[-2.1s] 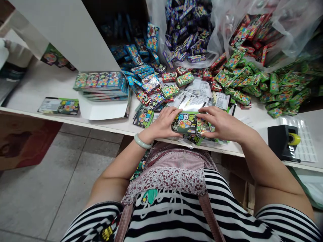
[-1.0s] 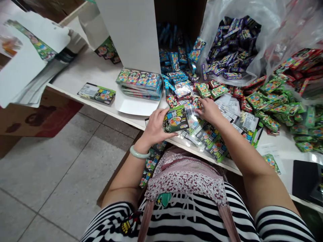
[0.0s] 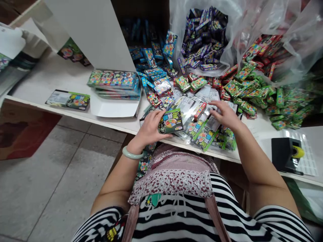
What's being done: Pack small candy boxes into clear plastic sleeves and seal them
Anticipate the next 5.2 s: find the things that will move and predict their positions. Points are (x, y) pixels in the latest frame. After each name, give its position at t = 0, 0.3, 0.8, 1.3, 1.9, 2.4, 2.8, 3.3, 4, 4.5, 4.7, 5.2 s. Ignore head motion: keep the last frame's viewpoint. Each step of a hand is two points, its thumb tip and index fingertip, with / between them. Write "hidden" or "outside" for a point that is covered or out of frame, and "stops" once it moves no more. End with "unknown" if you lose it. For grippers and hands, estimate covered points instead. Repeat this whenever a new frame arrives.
clear sleeve with green-black printed card: (169, 122) (174, 120) (166, 119) (169, 120) (178, 125) (176, 122) (161, 126) (150, 125) (159, 123) (166, 126) (169, 126) (168, 121)
small red candy box: (200, 111) (193, 109) (205, 112) (206, 113) (198, 126) (190, 119) hidden hidden hidden hidden hidden hidden
small purple candy box: hidden hidden hidden hidden hidden (166, 103) (166, 103) (165, 103) (189, 114) (186, 124) (187, 124) hidden
left hand: (173, 136)/(167, 109) (175, 135)/(170, 108) (171, 134)/(164, 108) (173, 135)/(167, 108) (179, 140)/(179, 113) (180, 138)/(175, 112) (166, 143)/(161, 114) (157, 141)/(148, 114) (163, 139)/(156, 112) (169, 140)/(165, 113) (172, 142)/(168, 114) (173, 137)/(164, 110)
right hand: (207, 112)/(206, 103) (187, 116)/(193, 101) (199, 118)/(200, 107) (199, 121)/(201, 106) (199, 135)/(191, 122) (190, 134)/(189, 113) (182, 104)/(181, 103) (159, 109)/(164, 96) (187, 122)/(187, 109) (190, 134)/(185, 124) (188, 134)/(182, 123) (179, 120)/(173, 114)

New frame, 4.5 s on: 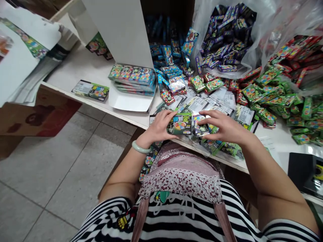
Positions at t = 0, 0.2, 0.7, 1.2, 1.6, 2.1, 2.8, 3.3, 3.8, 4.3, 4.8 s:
clear sleeve with green-black printed card: (178, 124) (181, 125) (181, 121) (158, 116) (156, 115) (164, 117) (176, 123) (181, 122) (187, 122) (199, 136) (192, 142)
small blue candy box: hidden hidden hidden hidden (174, 78) (194, 110) (197, 123) (194, 118) (195, 113) (207, 118) (195, 125)
left hand: (180, 140)/(179, 112) (182, 142)/(182, 113) (184, 137)/(178, 109) (166, 131)/(155, 104) (164, 129)/(152, 103) (169, 132)/(160, 106) (178, 139)/(177, 111) (183, 137)/(179, 110) (193, 135)/(185, 112) (195, 129)/(192, 112) (187, 125)/(185, 122)
right hand: (203, 137)/(198, 125) (200, 136)/(195, 124) (193, 121)/(188, 114) (164, 69)/(175, 64) (177, 82)/(177, 76) (202, 109)/(198, 108) (202, 133)/(193, 121) (194, 130)/(192, 110) (200, 122)/(201, 107) (215, 128)/(219, 122) (204, 127)/(203, 122)

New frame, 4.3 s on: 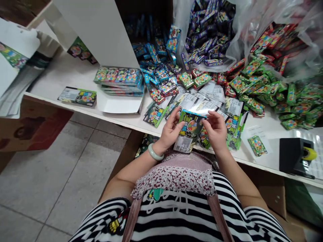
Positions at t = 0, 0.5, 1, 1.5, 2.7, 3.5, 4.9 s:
clear sleeve with green-black printed card: (188, 132) (182, 138) (179, 140) (177, 141) (180, 143) (183, 126) (190, 140)
small blue candy box: (194, 113) (183, 121) (179, 124) (177, 126) (181, 127) hidden hidden
left hand: (184, 124)/(180, 109) (175, 121)/(174, 119) (175, 122)/(173, 121) (174, 125)/(171, 127) (176, 132)/(178, 126) (177, 115)/(173, 110) (193, 126)/(189, 124)
right hand: (203, 122)/(207, 115) (192, 122)/(191, 118) (181, 123)/(185, 122) (180, 126)/(185, 128) (189, 130)/(189, 131) (262, 133)/(260, 130) (191, 121)/(197, 123)

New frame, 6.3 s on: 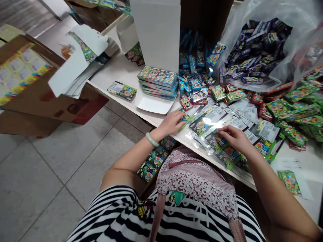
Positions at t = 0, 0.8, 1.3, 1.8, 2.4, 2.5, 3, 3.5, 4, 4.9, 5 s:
clear sleeve with green-black printed card: hidden hidden hidden (244, 131) (230, 129) (227, 127) (227, 127) (219, 138) (223, 156) (222, 159) (221, 160)
left hand: (185, 119)/(186, 110) (202, 135)/(204, 127) (210, 143)/(208, 129) (226, 127)/(229, 124) (218, 129)/(222, 121) (215, 125)/(219, 119) (217, 134)/(214, 133) (217, 127)/(216, 118) (220, 145)/(222, 133) (228, 137)/(222, 135) (227, 137)/(220, 137)
right hand: (219, 130)/(218, 129) (213, 118)/(219, 104) (225, 126)/(234, 117) (253, 123)/(256, 125) (242, 124)/(233, 125) (246, 119)/(236, 115) (235, 130)/(237, 133) (223, 153)/(222, 146) (238, 149)/(238, 138) (235, 142)/(237, 142) (234, 141)/(235, 143)

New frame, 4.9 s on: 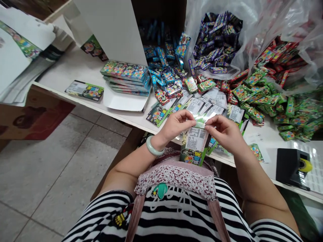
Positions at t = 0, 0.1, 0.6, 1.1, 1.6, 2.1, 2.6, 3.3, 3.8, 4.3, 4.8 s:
clear sleeve with green-black printed card: (195, 145) (194, 146) (193, 146) (198, 146) (199, 144) (198, 143) (197, 145) (195, 143) (189, 131) (191, 119) (191, 121)
small green candy box: hidden hidden hidden hidden hidden hidden hidden hidden hidden (255, 98) (223, 117)
left hand: (198, 124)/(193, 123) (197, 124)/(192, 124) (192, 132)/(190, 129) (197, 130)/(196, 128) (195, 126)/(196, 123) (196, 125)/(194, 122) (198, 127)/(196, 126) (199, 126)/(194, 123) (183, 110)/(180, 106) (179, 116)/(172, 109) (187, 129)/(190, 112)
right hand: (204, 127)/(206, 127) (203, 126)/(205, 128) (203, 134)/(203, 134) (209, 135)/(207, 134) (264, 139)/(263, 140) (270, 135)/(274, 138) (200, 126)/(206, 128) (197, 123)/(201, 124) (234, 103)/(234, 99) (263, 93)/(263, 93) (229, 110)/(226, 108)

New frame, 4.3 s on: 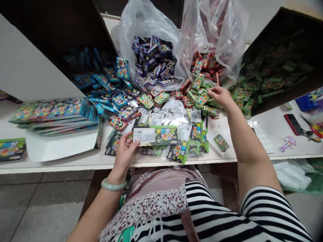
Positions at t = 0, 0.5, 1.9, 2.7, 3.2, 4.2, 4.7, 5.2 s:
clear sleeve with green-black printed card: (155, 136) (155, 139) (154, 141) (155, 148) (155, 149) (156, 149) (155, 149) (155, 142)
small green candy box: (203, 99) (186, 123) (176, 138) (178, 146) (178, 146) (179, 152) (174, 145) hidden
left hand: (140, 139)/(132, 133) (154, 148)/(151, 130) (156, 155)/(152, 128) (155, 163)/(155, 134) (156, 166)/(157, 136) (156, 166)/(157, 137) (158, 166)/(158, 136) (160, 158)/(155, 132)
right hand: (206, 94)/(207, 94) (187, 116)/(186, 114) (178, 146)/(168, 133) (183, 152)/(170, 146) (182, 153)/(168, 144) (184, 161)/(171, 154) (176, 154)/(164, 141) (169, 147)/(164, 129)

